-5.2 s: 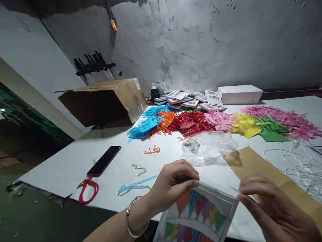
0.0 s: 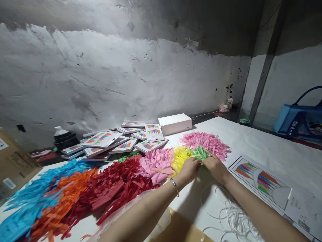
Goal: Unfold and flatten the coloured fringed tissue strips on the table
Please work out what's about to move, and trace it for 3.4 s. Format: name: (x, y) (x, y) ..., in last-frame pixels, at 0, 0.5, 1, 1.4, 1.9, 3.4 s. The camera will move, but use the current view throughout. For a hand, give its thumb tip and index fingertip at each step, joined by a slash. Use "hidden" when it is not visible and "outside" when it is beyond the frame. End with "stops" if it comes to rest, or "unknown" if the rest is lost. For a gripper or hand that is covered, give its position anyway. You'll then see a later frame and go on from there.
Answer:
stack of green fringed tissue: (201, 156) (137, 173) outside outside outside outside
left hand: (204, 164)/(203, 159) (122, 148)/(128, 146) unknown
right hand: (201, 164)/(201, 159) (205, 214)/(198, 205) outside outside/(101, 240) unknown

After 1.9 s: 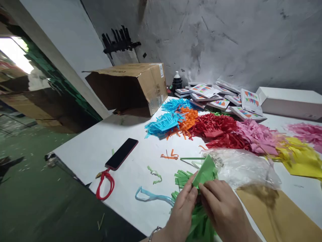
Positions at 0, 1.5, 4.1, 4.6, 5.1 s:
stack of green fringed tissue: (200, 192) (209, 210) outside stops
left hand: (195, 186)/(199, 175) (211, 190)/(221, 189) outside outside outside
right hand: (204, 196)/(196, 193) (226, 194)/(221, 187) outside outside outside

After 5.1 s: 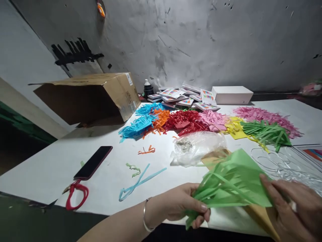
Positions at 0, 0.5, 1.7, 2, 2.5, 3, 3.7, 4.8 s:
green fringed tissue sheet: (234, 183) (182, 180) (187, 183) (186, 183) (188, 185) (184, 182) (186, 183) (183, 184)
left hand: (207, 214)/(209, 208) (177, 214)/(182, 199) (182, 196)/(183, 199) (179, 198)/(184, 202) (179, 180)/(177, 186) (171, 174)/(174, 175) (176, 186)/(175, 190) (178, 182)/(178, 190)
right hand: (259, 191)/(257, 179) (189, 210)/(182, 199) (198, 196)/(195, 195) (203, 198)/(192, 197) (197, 179)/(198, 184) (197, 191)/(189, 189) (199, 186)/(198, 191) (192, 187)/(188, 189)

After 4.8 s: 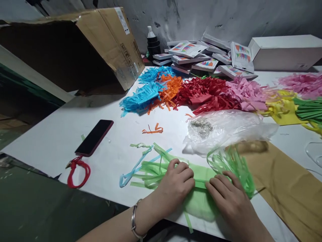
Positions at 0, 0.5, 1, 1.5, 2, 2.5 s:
left hand: (194, 178)/(192, 186) (189, 177)/(187, 181) (195, 182)/(193, 187) (190, 179)/(189, 184) (194, 182)/(190, 189) (193, 177)/(190, 182)
right hand: (215, 191)/(206, 188) (220, 185)/(218, 190) (206, 186)/(202, 189) (211, 189)/(203, 189) (218, 195)/(205, 193) (220, 188)/(217, 192)

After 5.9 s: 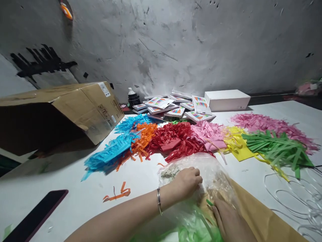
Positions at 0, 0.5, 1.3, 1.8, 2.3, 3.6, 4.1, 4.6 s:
green fringed tissue sheet: (202, 223) (206, 226) outside outside outside (92, 230) stops
left hand: (197, 186)/(199, 189) (203, 191)/(203, 194) outside outside outside outside outside outside
right hand: (215, 204)/(214, 214) (216, 208)/(212, 206) outside outside outside outside outside unknown

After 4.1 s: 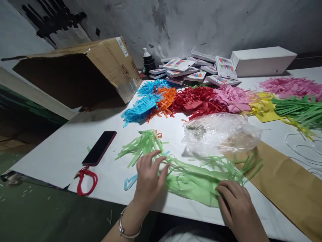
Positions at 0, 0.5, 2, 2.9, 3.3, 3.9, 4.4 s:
green fringed tissue sheet: (196, 183) (213, 182) (198, 179) (196, 183) (192, 182) (197, 186) (192, 185)
left hand: (169, 167)/(171, 163) (202, 197)/(207, 196) (187, 174)/(185, 182) (181, 180)/(182, 186) (183, 178)/(182, 181) (187, 185)/(186, 190) (184, 181)/(185, 185)

